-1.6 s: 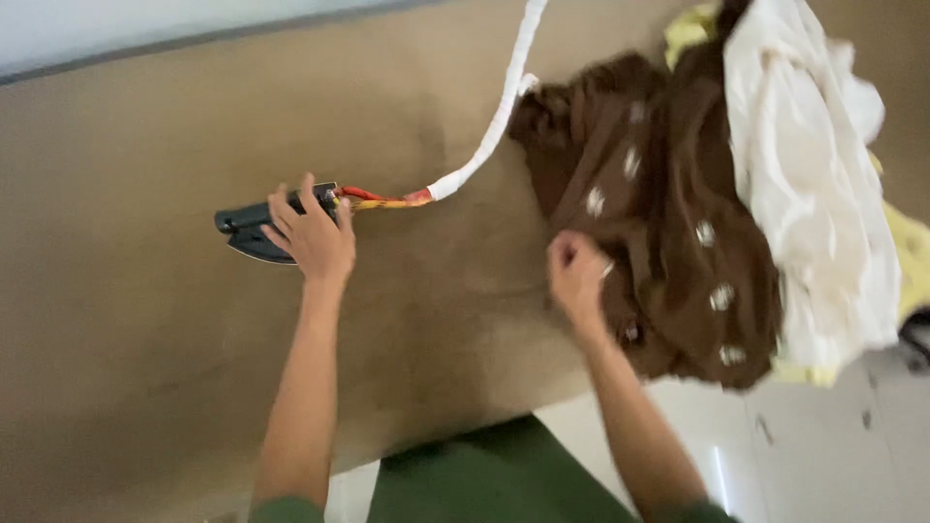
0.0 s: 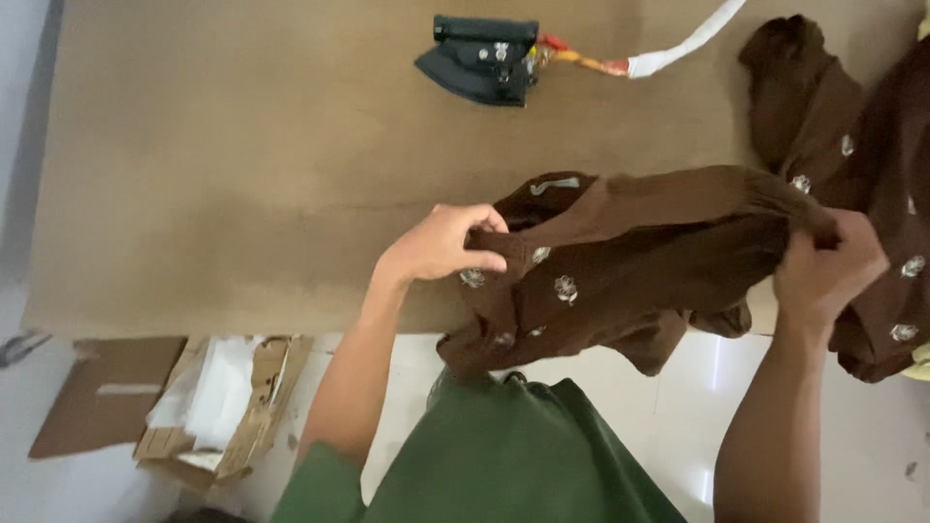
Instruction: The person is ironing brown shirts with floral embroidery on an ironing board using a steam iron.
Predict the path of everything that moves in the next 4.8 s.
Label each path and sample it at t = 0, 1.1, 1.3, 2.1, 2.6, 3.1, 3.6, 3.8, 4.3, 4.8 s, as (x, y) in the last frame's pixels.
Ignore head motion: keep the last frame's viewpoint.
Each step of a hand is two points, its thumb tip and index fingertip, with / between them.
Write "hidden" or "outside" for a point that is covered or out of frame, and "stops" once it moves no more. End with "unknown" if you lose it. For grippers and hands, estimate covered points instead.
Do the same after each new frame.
brown embroidered shirt: (610, 276) (285, 515) outside (316, 252) (317, 252) (323, 232) (330, 246) (306, 250) (334, 233) (317, 236)
right hand: (806, 230)/(802, 223) (609, 489)/(609, 483) (663, 378)/(648, 375) (653, 195)/(665, 207) (657, 215)/(651, 203) (672, 204)/(676, 212) (667, 183)/(677, 202) (677, 178)/(684, 202) (669, 172)/(682, 185) (682, 153)/(715, 146)

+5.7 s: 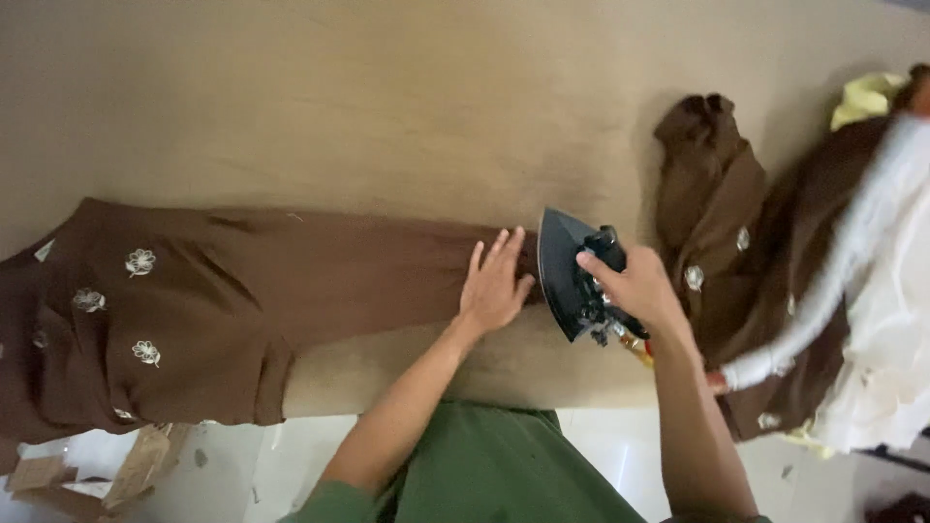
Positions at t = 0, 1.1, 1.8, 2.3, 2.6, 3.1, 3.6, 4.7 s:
black steam iron: (577, 273) (370, 262) (214, 221) (260, 229) (333, 338) (586, 252) (496, 75) (460, 54)
brown embroidered shirt: (167, 320) (141, 328) (96, 311) (75, 319) (124, 312) (157, 320) (225, 314) outside
left hand: (531, 274)/(522, 232) (120, 249)/(54, 223) (64, 213)/(74, 201) (161, 198)/(136, 142) (202, 203)/(183, 149) outside (260, 235)/(274, 213) (191, 470)/(212, 438)
right hand: (580, 252)/(607, 285) (317, 240)/(365, 236) (132, 235)/(191, 201) (168, 267)/(220, 234) (272, 368)/(317, 340) (582, 213)/(609, 254) (431, 90)/(440, 57) unknown

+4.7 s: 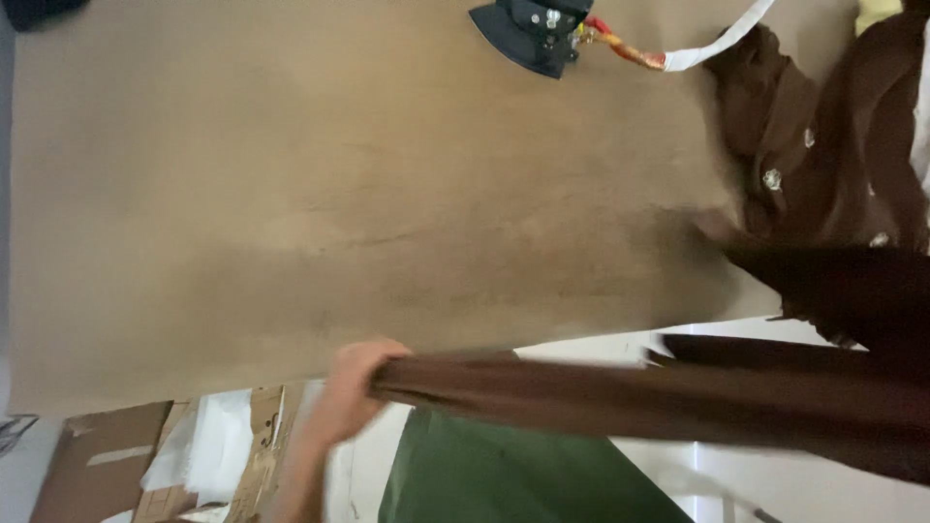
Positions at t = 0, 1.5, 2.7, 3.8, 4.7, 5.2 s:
black steam iron: (535, 29) (535, 29) (545, 125) (540, 76) (529, 66) (404, 299)
brown embroidered shirt: (799, 385) (612, 231) (605, 227) (588, 263) (491, 223) (404, 253)
left hand: (391, 395)/(408, 360) (537, 160)/(519, 173) (439, 188)/(434, 191) (221, 298)/(205, 304) (199, 293)/(193, 317) (208, 332)/(182, 300)

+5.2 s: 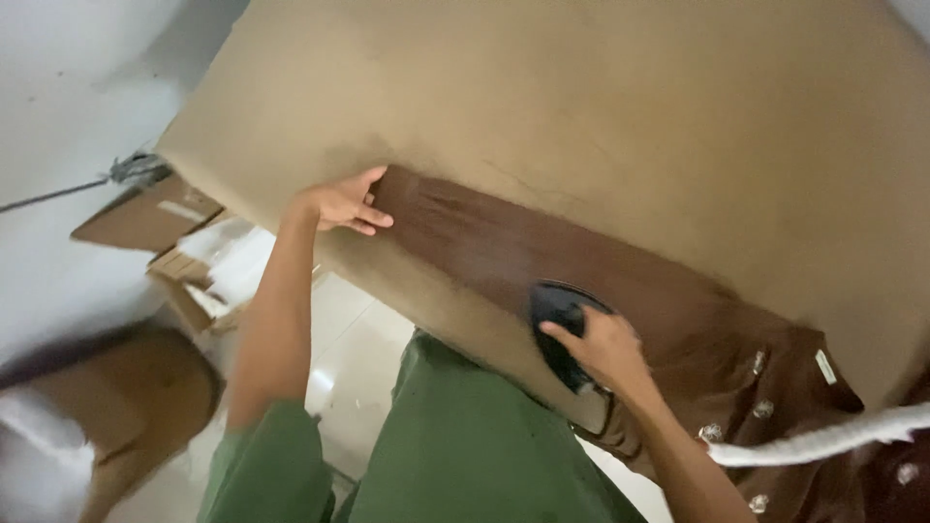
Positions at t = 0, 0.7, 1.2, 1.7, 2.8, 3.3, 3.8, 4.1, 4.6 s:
black steam iron: (570, 331) (365, 209) (581, 263) (586, 353) (801, 158) stops
brown embroidered shirt: (719, 392) (630, 358) (750, 421) (827, 463) (784, 461) (632, 460) (627, 408) (650, 349) (663, 341)
left hand: (400, 228)/(385, 171) (266, 146)/(251, 116) (442, 230)/(450, 196) (464, 222)/(461, 194) (739, 320)/(723, 311) (480, 350)/(474, 336) (525, 196)/(506, 188) (534, 147)/(511, 90) (474, 91)/outside
right hand: (544, 329)/(579, 330) (291, 192)/(345, 181) (562, 229)/(598, 261) (552, 352)/(576, 335) (873, 482)/(921, 482) outside outside (843, 415)/(892, 399) outside

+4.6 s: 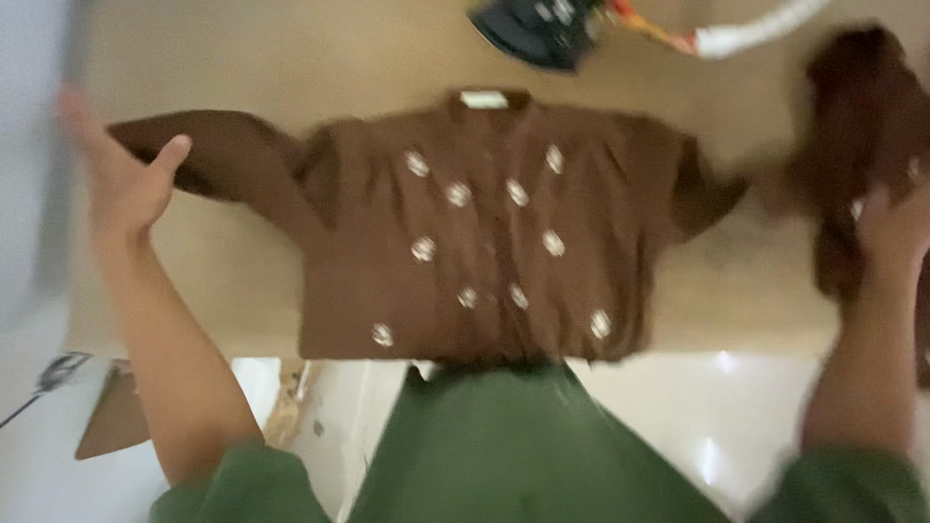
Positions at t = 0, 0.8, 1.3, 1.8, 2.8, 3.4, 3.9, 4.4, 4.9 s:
black steam iron: (538, 29) (538, 29) (538, 29) (538, 29) (475, 98) (549, 126) (504, 234) (496, 222) (416, 203)
brown embroidered shirt: (491, 240) (494, 258) (494, 255) (491, 247) (482, 222) (487, 245) (467, 241) stops
left hand: (198, 149)/(92, 114) (287, 333)/(277, 331) (303, 309)/(288, 290) (469, 154)/(461, 130) (463, 193)/(460, 182) (495, 197)/(479, 154) (502, 166)/(482, 156) (416, 128)/(400, 132) (412, 117)/(400, 125)
right hand: (858, 198)/(883, 177) (715, 338)/(719, 337) (684, 301)/(708, 284) (523, 148)/(521, 125) (429, 81)/(460, 73) (560, 105)/(570, 99) (477, 210)/(513, 209) (461, 201)/(496, 191) (364, 210)/(388, 204)

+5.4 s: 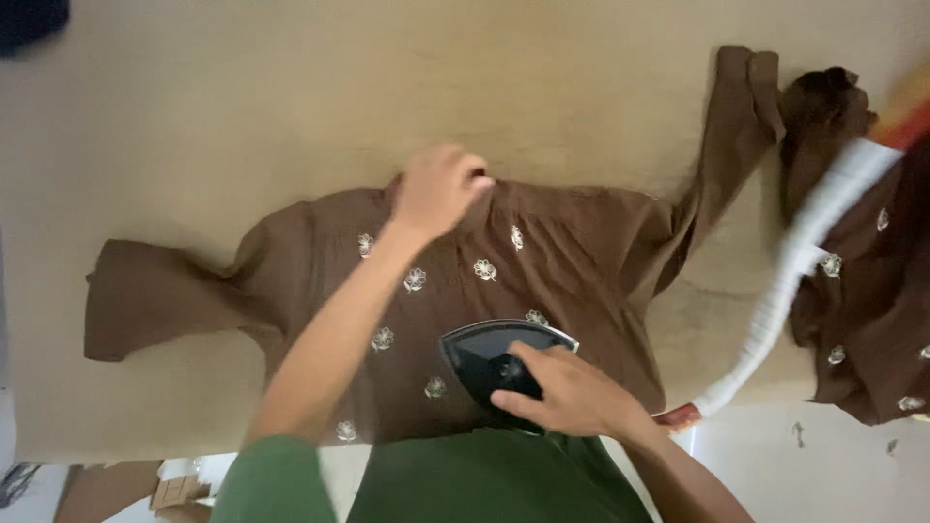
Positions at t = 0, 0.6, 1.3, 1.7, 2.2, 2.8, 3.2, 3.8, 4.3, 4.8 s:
black steam iron: (509, 368) (564, 247) (568, 349) (440, 427) (292, 476) (224, 429) (270, 501) (654, 456) (703, 377) (791, 292)
brown embroidered shirt: (458, 312) (467, 329) (446, 312) (443, 312) (432, 350) (452, 326) (452, 326) (450, 320) (443, 318) (449, 309)
left hand: (488, 179)/(478, 169) (562, 191)/(550, 186) (409, 236)/(417, 237) (237, 337)/(239, 338) (207, 317)/(131, 285) (155, 464)/(105, 453) (188, 439)/(143, 421) (648, 341)/(643, 307) (661, 257)/(656, 246) (344, 232)/(316, 220)
right hand: (494, 396)/(509, 368) (538, 257)/(558, 248) (557, 375)/(563, 345) (433, 449)/(454, 431) (253, 472)/(300, 425) (170, 414)/(221, 392) outside/(259, 482) (621, 435)/(640, 418) (655, 356)/(673, 341) (679, 240)/(702, 213)

